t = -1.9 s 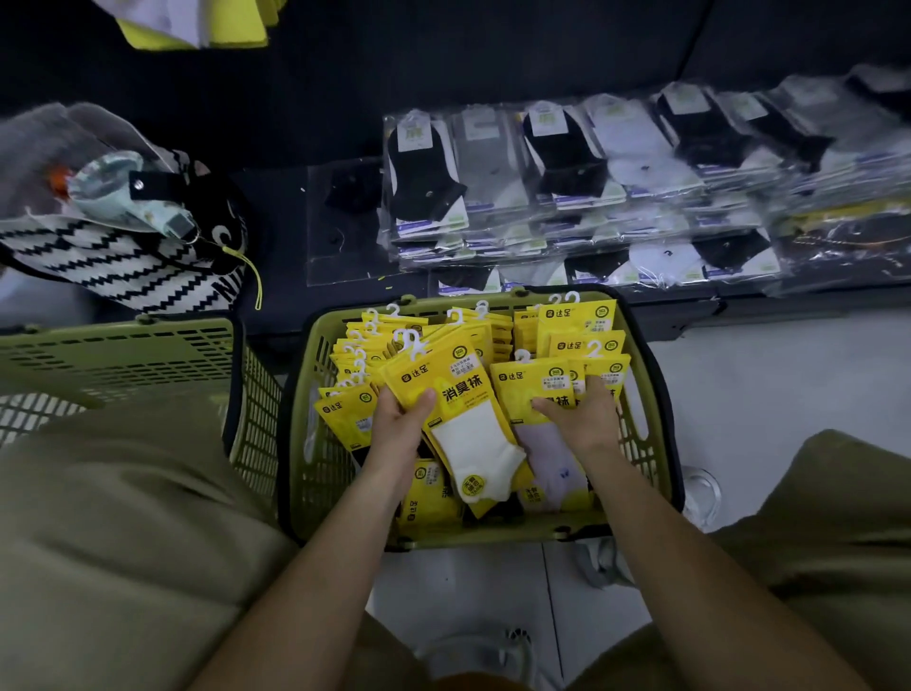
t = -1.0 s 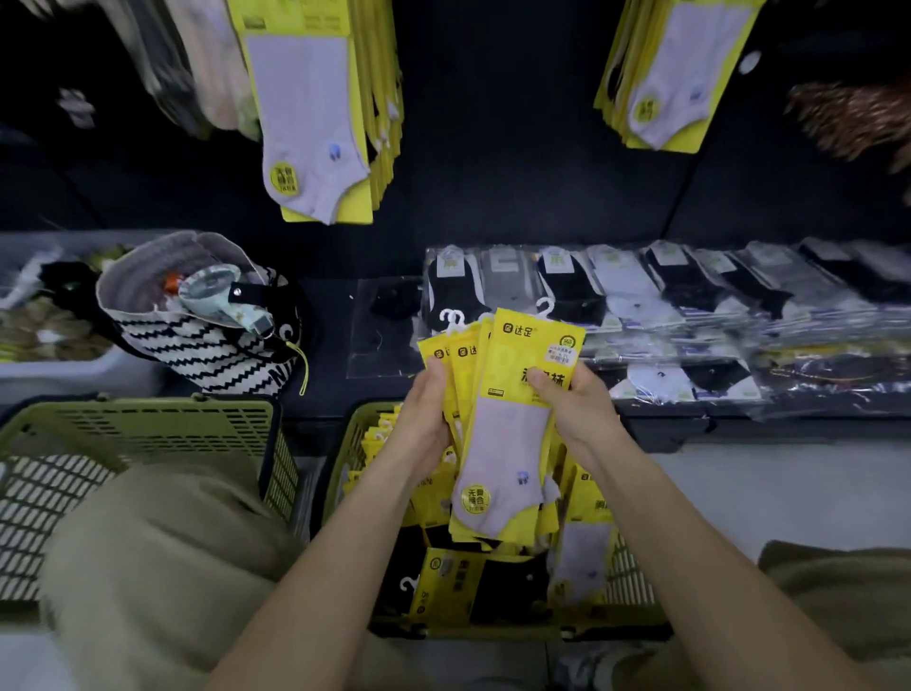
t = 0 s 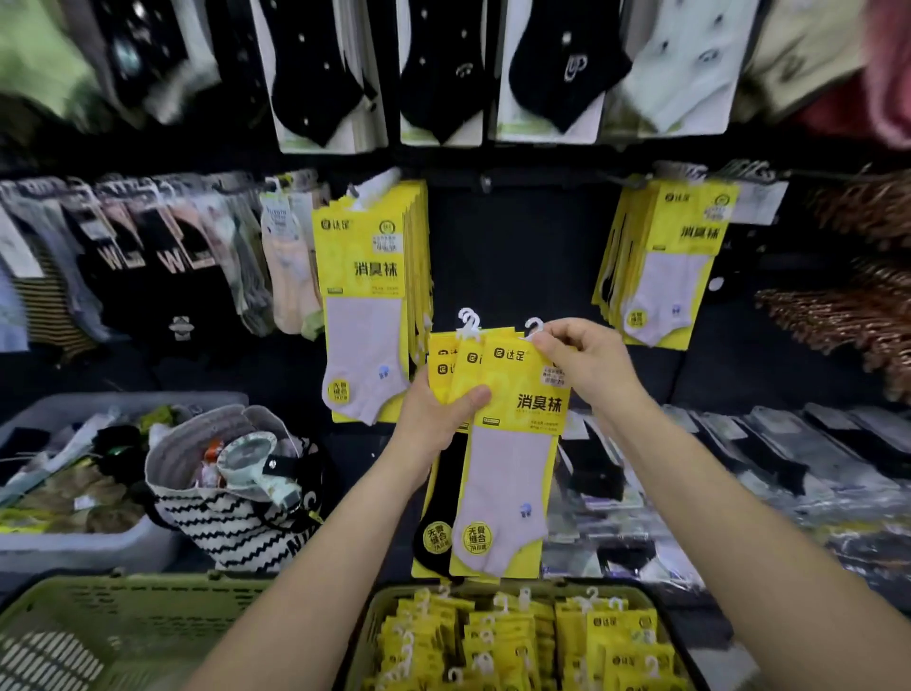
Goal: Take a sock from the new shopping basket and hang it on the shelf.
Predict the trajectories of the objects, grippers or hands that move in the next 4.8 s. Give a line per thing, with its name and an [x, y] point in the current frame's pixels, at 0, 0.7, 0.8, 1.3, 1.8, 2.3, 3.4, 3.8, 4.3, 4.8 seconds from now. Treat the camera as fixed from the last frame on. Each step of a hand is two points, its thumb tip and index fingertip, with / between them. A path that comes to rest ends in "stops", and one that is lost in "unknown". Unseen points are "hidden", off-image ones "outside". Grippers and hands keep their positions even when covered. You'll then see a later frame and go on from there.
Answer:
lilac sock pack on yellow card: [510, 456] [493, 300] [494, 305] [505, 300] hidden hidden hidden hidden hidden hidden
black sock pack on yellow card: [444, 477] [385, 370] [380, 368] [441, 358] [461, 372] [491, 346] [520, 329] hidden hidden hidden
white sock pack on yellow card: hidden hidden hidden hidden hidden [425, 391] [464, 374] [497, 338] [490, 312] hidden
white sock pack on yellow card: hidden hidden hidden hidden hidden hidden hidden [410, 353] [389, 358] [473, 353]
left hand: [488, 390]/[469, 363] [391, 273]/[357, 227] [391, 275]/[359, 229] [445, 258]/[419, 240] [469, 292]/[447, 264] [412, 286]/[419, 275] [430, 257]/[429, 249] [381, 253]/[387, 242] [365, 254]/[368, 233] [445, 255]/[440, 241]
right hand: [529, 333]/[527, 339] [507, 190]/[497, 208] [497, 189]/[485, 204] [477, 231]/[488, 242] [489, 227]/[489, 234] [517, 182]/[509, 195] [469, 258]/[494, 253] [522, 222]/[525, 220] [502, 217]/[518, 211] [485, 234]/[497, 231]

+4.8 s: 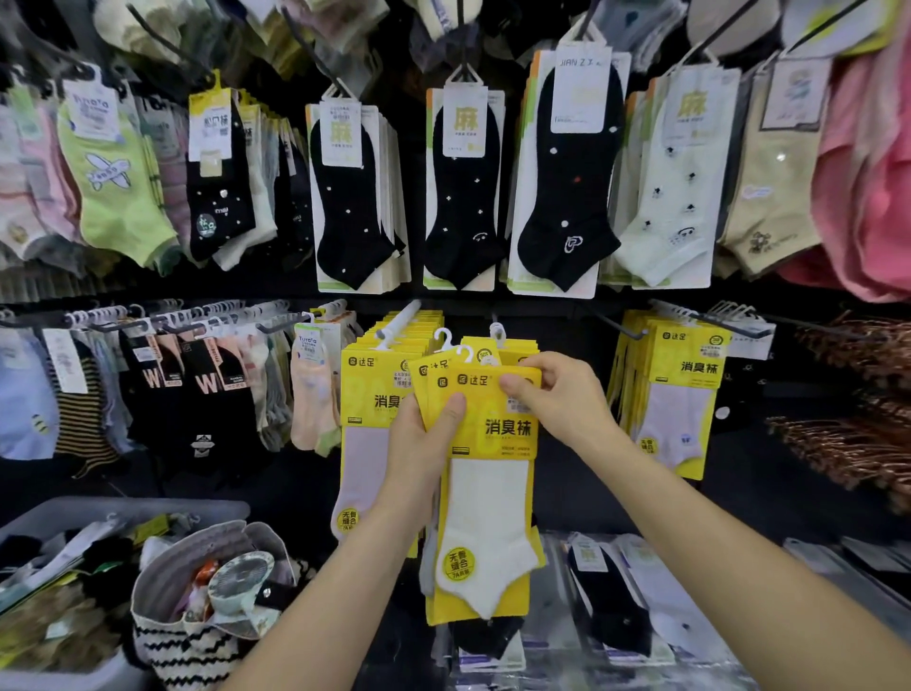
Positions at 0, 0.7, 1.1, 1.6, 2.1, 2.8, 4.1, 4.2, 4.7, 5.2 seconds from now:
white sock pack on yellow card: [485, 492] [524, 456] [496, 448] [519, 448] hidden hidden hidden hidden hidden hidden
light grey sock pack on yellow card: hidden [440, 497] [394, 500] [451, 494] [481, 497] [505, 484] hidden hidden hidden hidden
black sock pack on yellow card: hidden hidden hidden hidden hidden [444, 472] [492, 486] [496, 470] [506, 443] [501, 447]
left hand: [461, 395]/[456, 381] [414, 405]/[417, 393] [379, 402]/[383, 371] [452, 405]/[441, 399] [478, 406]/[471, 396] [429, 404]/[431, 400] [484, 405]/[483, 406] [474, 394]/[475, 399] [486, 379]/[447, 355] [492, 376]/[490, 349]
right hand: [497, 375]/[508, 373] [534, 324]/[531, 331] [500, 326]/[500, 334] [478, 367]/[485, 378] [506, 367]/[520, 362] [528, 373]/[529, 375] [512, 348]/[512, 362] [516, 335]/[515, 351] [505, 333]/[517, 333] [491, 373]/[536, 336]

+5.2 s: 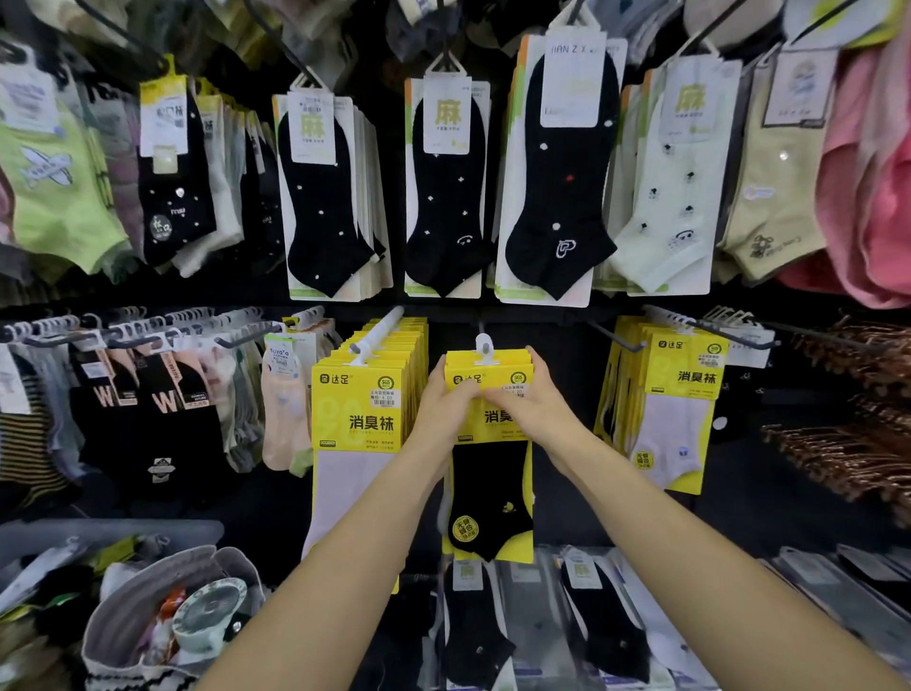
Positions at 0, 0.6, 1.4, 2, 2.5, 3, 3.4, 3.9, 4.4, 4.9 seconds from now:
black sock pack on yellow card: hidden hidden outside outside outside outside outside outside outside [526, 553]
black sock pack on yellow card: hidden hidden hidden hidden hidden hidden hidden outside outside [440, 575]
left hand: [479, 391]/[477, 362] [468, 513]/[435, 466] outside outside outside outside outside outside [485, 671]/[467, 628] [447, 468]/[426, 442]
right hand: [478, 388]/[526, 346] [520, 523]/[551, 475] outside outside outside outside outside outside [508, 652]/[519, 634] [545, 444]/[546, 433]

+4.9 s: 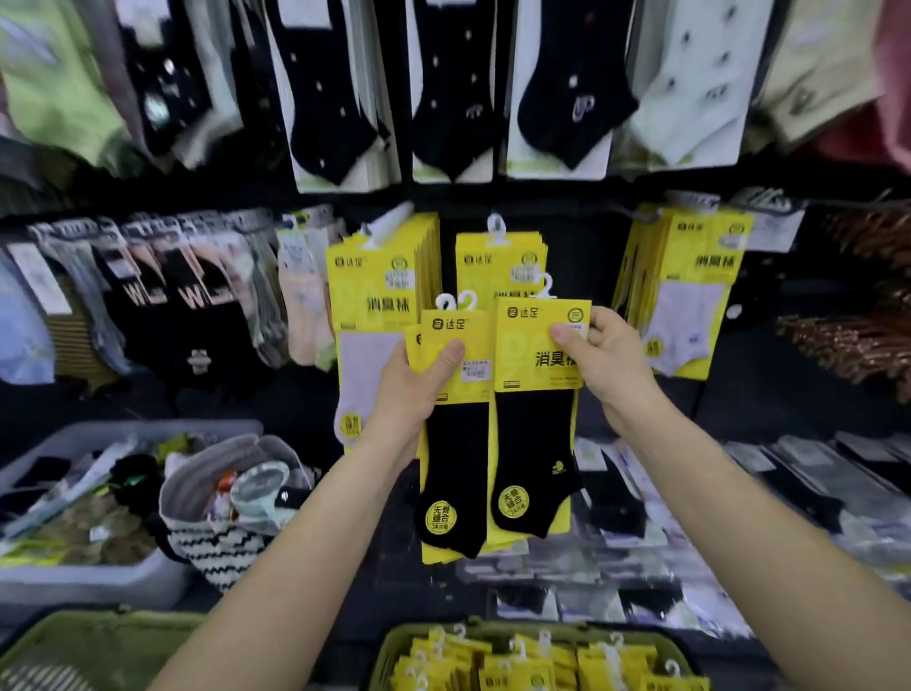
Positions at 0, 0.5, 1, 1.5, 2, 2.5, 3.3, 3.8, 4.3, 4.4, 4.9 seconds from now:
black sock pack on yellow card: [535, 416] [516, 352] [503, 361] [513, 363] hidden hidden hidden hidden hidden hidden hidden
black sock pack on yellow card: [457, 432] [423, 398] [400, 390] [437, 398] [505, 370] [501, 348] [511, 339] hidden hidden hidden hidden
lilac sock pack on yellow card: hidden hidden hidden hidden [425, 406] [393, 401] [449, 398] [488, 395] [498, 354] [493, 351] [512, 338]
cream sock pack on yellow card: hidden hidden hidden hidden hidden hidden hidden hidden [410, 394] [400, 390] [437, 390]
left hand: [461, 337]/[440, 322] [412, 295]/[392, 283] [387, 289]/[374, 265] [443, 288]/[411, 282] [395, 282]/[417, 286] [355, 281]/[378, 271] [414, 276]/[432, 283] [458, 282]/[471, 291] [368, 283]/[385, 295] [357, 286]/[376, 290] [421, 275]/[428, 280]
right hand: [555, 320]/[556, 310] [533, 257]/[532, 258] [522, 271]/[531, 275] [462, 265]/[474, 269] [531, 240]/[532, 242] [521, 230]/[523, 237] [512, 228]/[524, 221] [499, 241]/[502, 249] [506, 207]/[507, 218] [501, 211]/[501, 223] [479, 222]/[485, 239]

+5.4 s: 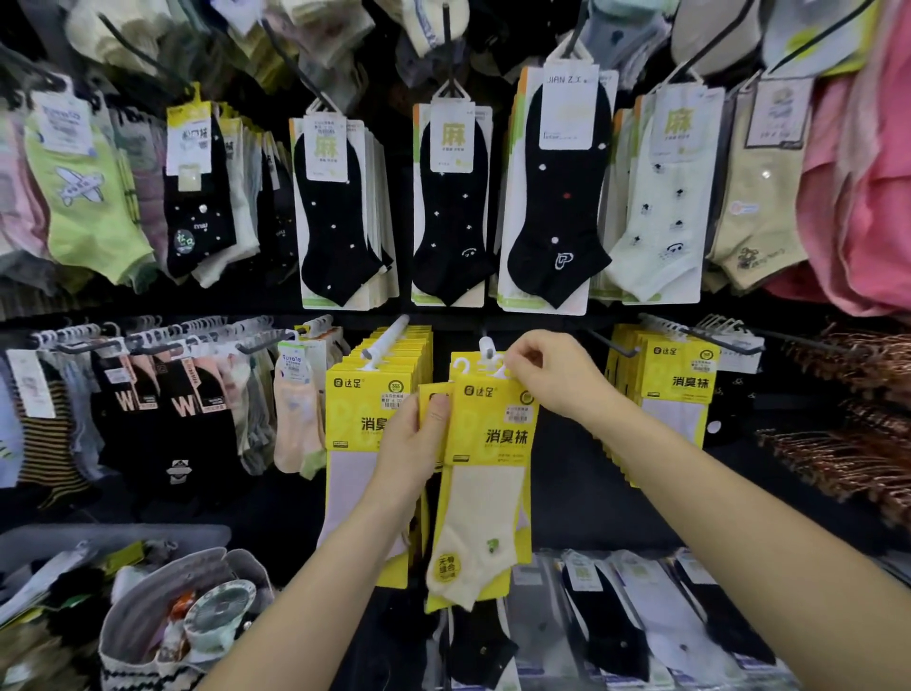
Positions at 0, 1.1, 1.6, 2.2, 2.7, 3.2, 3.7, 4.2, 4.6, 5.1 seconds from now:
black sock pack on yellow card: hidden [479, 517] [499, 462] [488, 466] [490, 469] [489, 468] [480, 474] stops
left hand: [438, 392]/[450, 406] [468, 403]/[479, 415] [468, 390]/[443, 363] [492, 383]/[477, 367] [492, 407]/[483, 390] [492, 451]/[480, 431] [505, 639]/[452, 603] outside outside outside
right hand: [509, 351]/[505, 364] [492, 375]/[493, 381] [494, 341]/[494, 355] [491, 394]/[522, 359] [481, 423]/[506, 377] [484, 463]/[502, 421] [535, 656]/[555, 591] outside outside outside

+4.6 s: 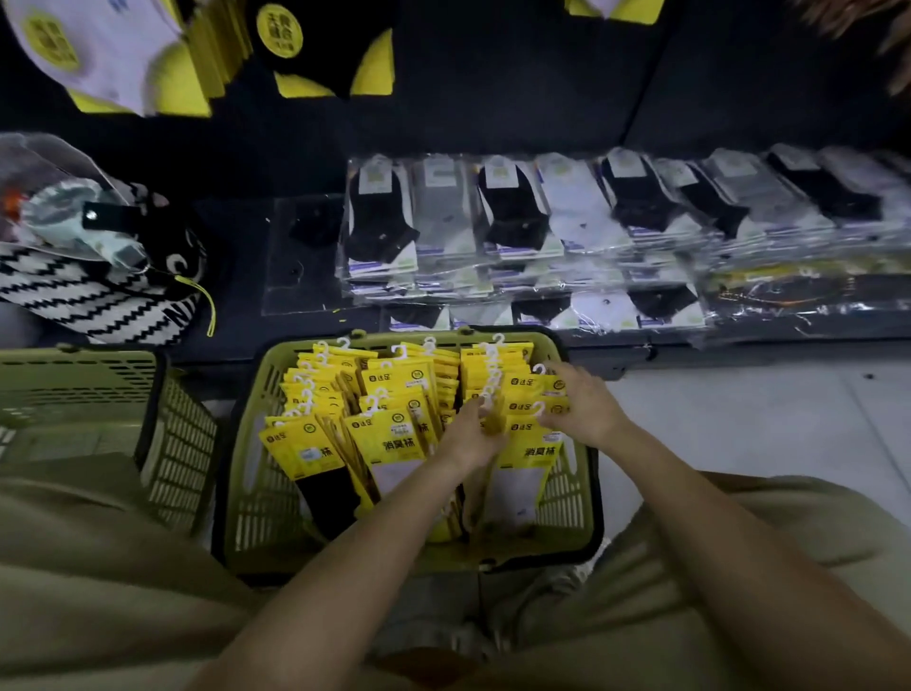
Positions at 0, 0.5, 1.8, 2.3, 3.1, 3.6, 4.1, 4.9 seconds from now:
lilac sock pack on yellow card: [521, 470] [506, 474] [447, 356] [391, 181] outside outside outside outside
heather grey sock pack on yellow card: hidden hidden hidden [316, 213] outside outside outside outside
left hand: [508, 433]/[479, 396] [492, 462]/[475, 434] [442, 292]/[433, 278] [334, 64]/[340, 63] outside outside outside outside
right hand: [539, 424]/[544, 365] [510, 450]/[511, 403] [457, 282]/[473, 268] [403, 55]/[428, 24] outside outside outside outside

